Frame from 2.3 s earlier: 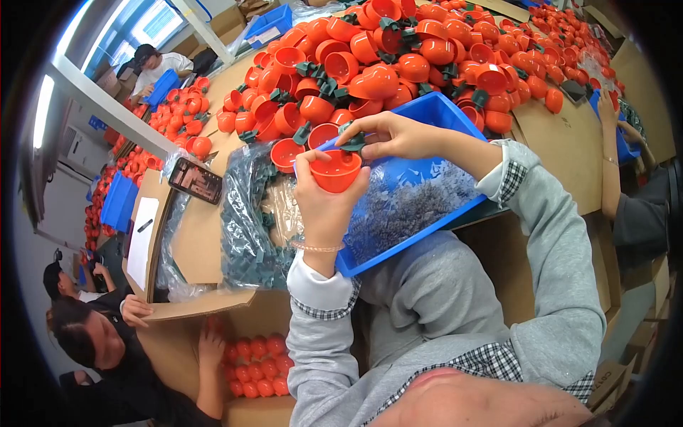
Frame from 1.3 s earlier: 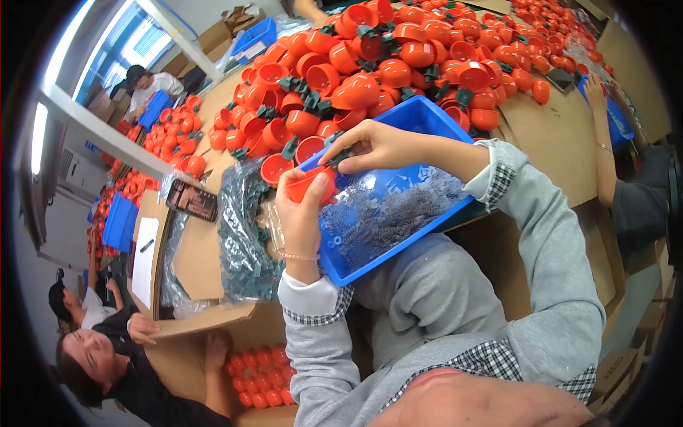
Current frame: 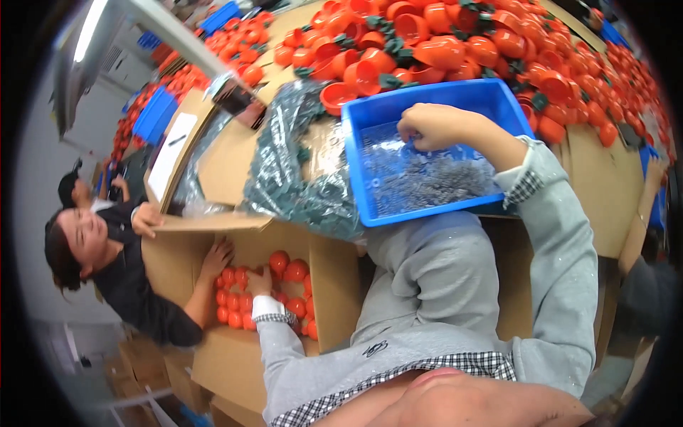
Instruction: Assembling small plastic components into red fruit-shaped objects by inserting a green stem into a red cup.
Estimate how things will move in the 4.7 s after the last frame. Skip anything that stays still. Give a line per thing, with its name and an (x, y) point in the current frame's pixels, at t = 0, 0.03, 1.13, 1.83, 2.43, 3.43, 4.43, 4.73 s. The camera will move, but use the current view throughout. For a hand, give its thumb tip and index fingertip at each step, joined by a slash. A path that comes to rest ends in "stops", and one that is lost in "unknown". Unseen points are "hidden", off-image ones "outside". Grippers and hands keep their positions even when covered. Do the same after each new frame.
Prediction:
red plastic cup: hidden hidden (386, 120) (388, 122) (384, 129) (402, 135) (403, 145) (402, 144)
left hand: (268, 265)/(250, 267) (269, 263)/(252, 267) (364, 92)/(390, 96) (371, 95)/(383, 96) (371, 103)/(394, 103) (393, 106)/(411, 111) (402, 117)/(418, 121) (411, 112)/(413, 114)
right hand: (423, 143)/(414, 138) (425, 142)/(417, 138) (417, 117)/(420, 116) (408, 88)/(403, 86) (445, 121)/(443, 121) (427, 110)/(425, 104) (422, 129)/(427, 122) (425, 103)/(421, 101)

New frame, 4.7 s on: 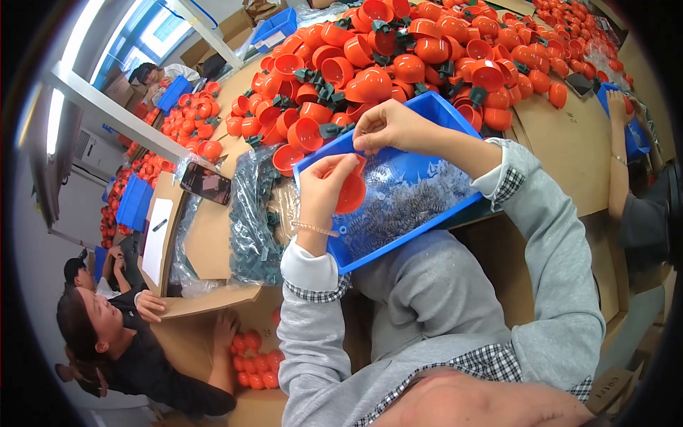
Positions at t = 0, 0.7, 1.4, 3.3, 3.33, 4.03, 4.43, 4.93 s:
red plastic cup: (350, 190) (348, 179) (340, 235) (345, 188) (345, 188) (345, 190) (341, 188) (347, 176)
left hand: (348, 158)/(352, 158) (330, 154)/(346, 148) (323, 212)/(352, 193) (320, 166)/(343, 158) (320, 167)/(343, 158) (319, 168)/(340, 161) (320, 170)/(339, 162) (329, 160)/(343, 156)
right hand: (357, 145)/(355, 143) (362, 157)/(353, 147) (327, 150)/(324, 148) (360, 157)/(340, 145) (361, 156)/(340, 146) (363, 159)/(340, 150) (358, 161)/(339, 154) (364, 158)/(343, 157)

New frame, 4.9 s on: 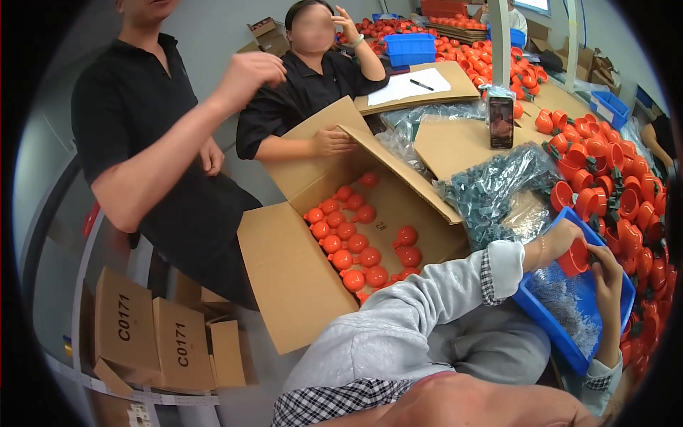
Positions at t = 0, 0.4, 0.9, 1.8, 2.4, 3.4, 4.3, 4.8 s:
red plastic cup: (574, 256) (573, 251) (565, 238) hidden hidden hidden hidden hidden
red plastic cup: hidden hidden hidden hidden (411, 234) (585, 265) (576, 259) (574, 263)
left hand: (582, 236)/(587, 247) (580, 230)/(585, 237) (580, 229)/(579, 233) (526, 214)/(532, 218) (406, 239)/(398, 217) (590, 252)/(593, 253) (585, 243)/(585, 251) (586, 245)/(586, 254)
right hand: (594, 265)/(591, 249) (588, 264)/(588, 248) (581, 255)/(584, 238) (579, 281)/(578, 273) (586, 289)/(587, 284) (597, 292)/(595, 290) (583, 315)/(586, 307) (594, 260)/(594, 259)

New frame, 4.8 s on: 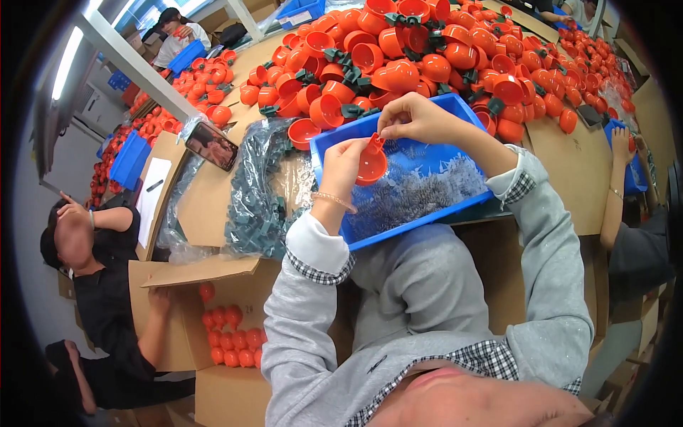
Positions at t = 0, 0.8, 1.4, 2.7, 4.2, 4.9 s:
red plastic cup: (370, 164) (374, 175) (386, 203) (387, 172) (361, 163) (365, 159)
dark green plastic stem: hidden hidden hidden (367, 75) (403, 126) (391, 158)
left hand: (363, 138)/(374, 141) (373, 144)/(380, 151) (403, 183)/(398, 157) (398, 155)/(392, 154) (346, 134)/(351, 128) (346, 136)/(360, 132)
right hand: (383, 138)/(384, 136) (385, 155)/(385, 145) (299, 187)/(292, 183) (365, 76)/(355, 80) (402, 133)/(397, 119) (433, 165)/(428, 160)

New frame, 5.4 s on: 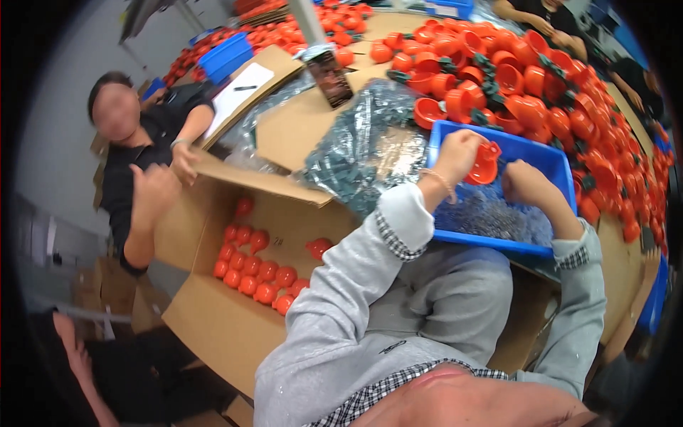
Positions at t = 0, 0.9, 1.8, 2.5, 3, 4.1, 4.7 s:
red plastic cup: (481, 164) (470, 154) (488, 188) (480, 232) (473, 174) (476, 171) (475, 167)
dark green plastic stem: (486, 174) (486, 174) (520, 145) (467, 131) (521, 187) (513, 152) (514, 144)
left hand: (478, 136)/(487, 145) (458, 127)/(473, 126) (496, 158)/(510, 174) (501, 195)/(519, 213) (477, 145)/(489, 152) (474, 143)/(490, 152) (472, 139)/(489, 148)
right hand: (514, 196)/(512, 190) (507, 181)/(509, 176) (502, 148)/(505, 151) (445, 136)/(446, 141) (525, 205)/(522, 199) (500, 162)/(500, 152) (514, 154)/(505, 129)

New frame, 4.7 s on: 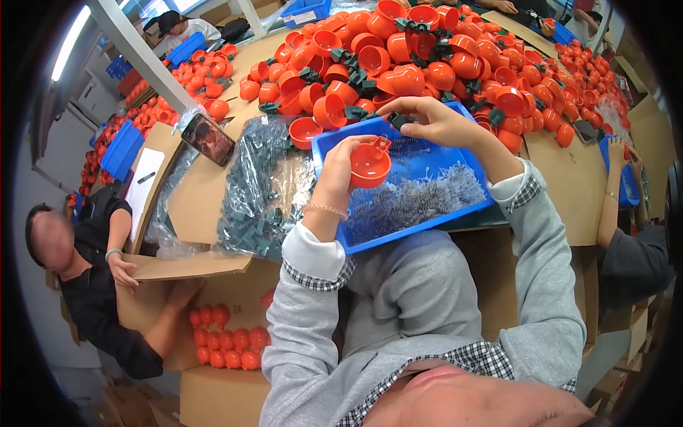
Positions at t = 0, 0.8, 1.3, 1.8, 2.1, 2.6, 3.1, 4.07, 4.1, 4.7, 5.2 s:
red plastic cup: (368, 164) (369, 164) (372, 162) (377, 148) (356, 156) (360, 133) hidden hidden hidden hidden hidden
dark green plastic stem: (400, 121) (387, 134) (388, 147) (402, 128) (386, 144) (392, 121) hidden hidden hidden hidden hidden
red plastic cup: hidden hidden hidden hidden hidden hidden hidden (252, 340) (249, 337) (355, 196) (375, 173)
left hand: (353, 139)/(375, 138) (349, 139)/(370, 139) (353, 139)/(369, 142) (361, 121)/(375, 130) (365, 138)/(357, 140) (363, 135)/(346, 122) (281, 216)/(288, 218) (251, 327)/(238, 323) (246, 324)/(235, 321) (316, 185)/(369, 164) (365, 148)/(375, 149)
right hand: (402, 132)/(382, 113) (401, 147)/(378, 132) (399, 157)/(372, 145) (400, 143)/(384, 127) (383, 155)/(371, 139) (392, 129)/(377, 119) (373, 155)/(373, 154) (384, 153)/(381, 153) (381, 154)/(378, 155) (433, 163)/(429, 159) (397, 134)/(393, 129)

